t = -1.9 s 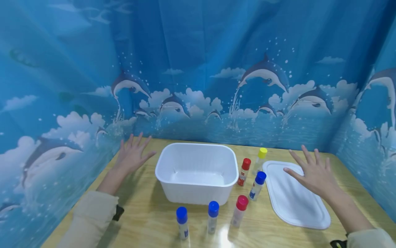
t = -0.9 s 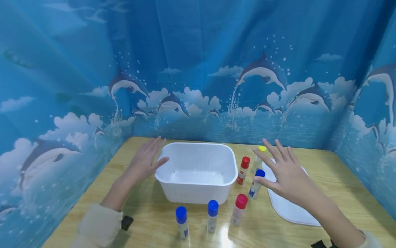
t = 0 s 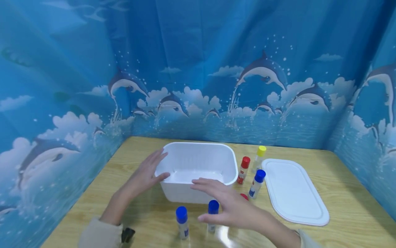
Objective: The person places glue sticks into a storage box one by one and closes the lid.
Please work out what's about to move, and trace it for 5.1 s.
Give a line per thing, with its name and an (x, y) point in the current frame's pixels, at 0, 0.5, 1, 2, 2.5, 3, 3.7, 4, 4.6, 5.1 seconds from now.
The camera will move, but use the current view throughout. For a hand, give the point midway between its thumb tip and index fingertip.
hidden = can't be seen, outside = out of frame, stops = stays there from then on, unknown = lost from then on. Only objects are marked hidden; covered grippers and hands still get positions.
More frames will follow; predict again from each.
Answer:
blue-capped glue stick: (183, 223) (183, 223) (183, 222) (181, 217) (179, 199) (177, 177) (172, 153) (173, 152) (174, 156) (171, 159)
left hand: (168, 163) (168, 164) (168, 164) (165, 159) (160, 155) stops
right hand: (194, 202) (180, 212) (179, 214) (177, 209) (178, 186) (175, 161) (168, 137) (167, 138) (169, 143) (168, 148)

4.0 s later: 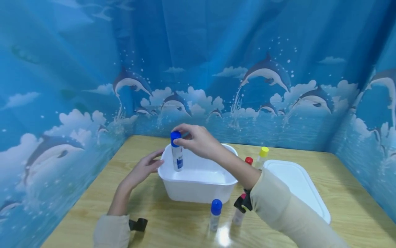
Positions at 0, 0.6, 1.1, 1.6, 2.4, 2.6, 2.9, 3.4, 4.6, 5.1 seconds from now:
blue-capped glue stick: (177, 151) (178, 155) (175, 158) (175, 165) (174, 172) (174, 173) (174, 174) stops
right hand: (172, 137) (174, 142) (172, 147) (172, 154) (170, 164) (170, 165) (171, 166) (171, 169) (169, 166) (185, 156)

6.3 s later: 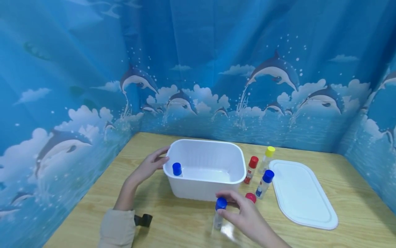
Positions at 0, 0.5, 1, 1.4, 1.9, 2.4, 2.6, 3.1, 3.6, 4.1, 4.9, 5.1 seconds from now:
blue-capped glue stick: (220, 214) (220, 214) (216, 213) (210, 201) (206, 179) (199, 159) (197, 155) (194, 151) (193, 157) (193, 165) (191, 171) (192, 172)
right hand: (216, 202) (218, 202) (214, 201) (209, 189) (206, 163) (198, 143) (195, 137) (192, 136) (191, 143) (190, 153) (188, 163) (188, 165)

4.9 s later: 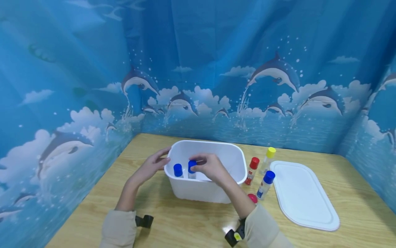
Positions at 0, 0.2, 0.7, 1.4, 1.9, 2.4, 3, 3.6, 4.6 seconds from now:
red-capped clear glue stick: (252, 199) (252, 199) (252, 199) (252, 199) (252, 199) (252, 199) (252, 199) (251, 209) (252, 210)
right hand: (189, 164) (189, 166) (189, 168) (189, 167) (190, 162) (219, 158) (251, 187) (247, 198) (252, 193)

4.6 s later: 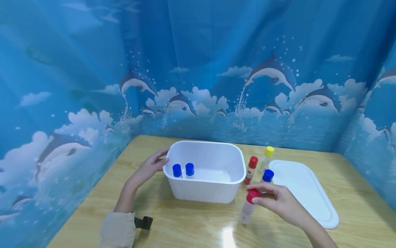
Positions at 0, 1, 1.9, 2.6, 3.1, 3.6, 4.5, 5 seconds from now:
red-capped clear glue stick: (249, 206) (251, 189) (241, 168) (221, 155) (209, 162) (205, 168) (205, 174) (205, 174)
right hand: (251, 192) (251, 174) (242, 150) (219, 138) (205, 149) (202, 160) (201, 168) (200, 169)

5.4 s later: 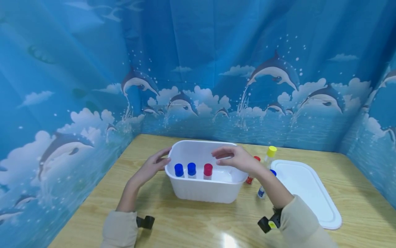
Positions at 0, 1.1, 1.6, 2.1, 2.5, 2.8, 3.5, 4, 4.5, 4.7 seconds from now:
blue-capped glue stick: (266, 185) (267, 184) (268, 185) (264, 174) (262, 160) (258, 149) (235, 143) (224, 147) (216, 152) (213, 154)
right hand: (214, 158) (268, 171) (268, 171) (266, 159) (265, 143) (260, 133) (235, 126) (223, 133) (214, 140) (211, 142)

